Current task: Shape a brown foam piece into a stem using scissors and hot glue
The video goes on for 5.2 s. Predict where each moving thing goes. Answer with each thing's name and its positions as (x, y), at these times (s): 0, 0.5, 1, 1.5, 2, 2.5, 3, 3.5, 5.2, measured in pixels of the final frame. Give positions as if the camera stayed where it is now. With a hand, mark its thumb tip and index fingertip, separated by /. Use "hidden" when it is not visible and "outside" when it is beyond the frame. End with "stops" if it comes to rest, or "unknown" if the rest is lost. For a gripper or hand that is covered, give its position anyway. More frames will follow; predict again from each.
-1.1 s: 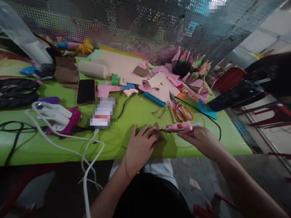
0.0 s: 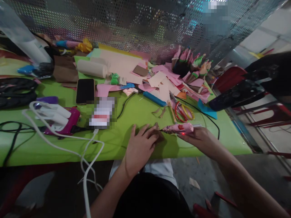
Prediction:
pink hot glue gun: hidden (181, 128) (182, 129) (180, 128) (183, 131) (182, 131) (181, 130) hidden (187, 137)

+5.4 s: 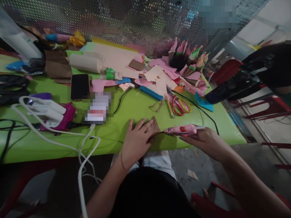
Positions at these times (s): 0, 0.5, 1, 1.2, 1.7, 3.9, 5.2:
pink hot glue gun: (184, 130) (184, 130) (182, 127) (183, 128) (183, 129) hidden (213, 115)
brown foam piece: (154, 127) (154, 127) (154, 126) (154, 126) (154, 126) (150, 112) (160, 106)
left hand: (154, 138)/(158, 133) (154, 137)/(158, 133) (154, 138)/(158, 132) (154, 138)/(158, 132) (152, 138)/(157, 131) (150, 117)/(146, 116) (154, 102)/(153, 106)

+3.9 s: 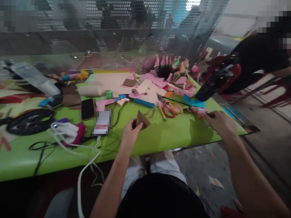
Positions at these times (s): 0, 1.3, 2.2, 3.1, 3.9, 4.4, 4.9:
brown foam piece: (142, 121) (149, 114) (152, 116) (154, 123) stops
left hand: (142, 124)/(140, 124) (143, 112)/(144, 115) (145, 115)/(143, 114) (153, 118)/(151, 123) stops

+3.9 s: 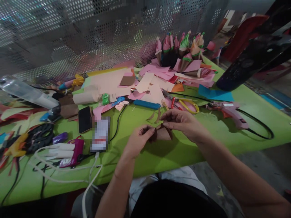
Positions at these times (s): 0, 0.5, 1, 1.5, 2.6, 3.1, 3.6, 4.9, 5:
left hand: (158, 128)/(155, 136) (156, 128)/(157, 133) (157, 128)/(157, 133) (153, 129)/(156, 130) (158, 132)/(158, 135) stops
right hand: (162, 125)/(161, 120) (158, 126)/(161, 128) (162, 125)/(163, 127) (160, 123)/(161, 125) (161, 128)/(163, 128) (160, 132)/(160, 130) (162, 130)/(163, 132) (162, 126)/(164, 129) (163, 126)/(165, 129)

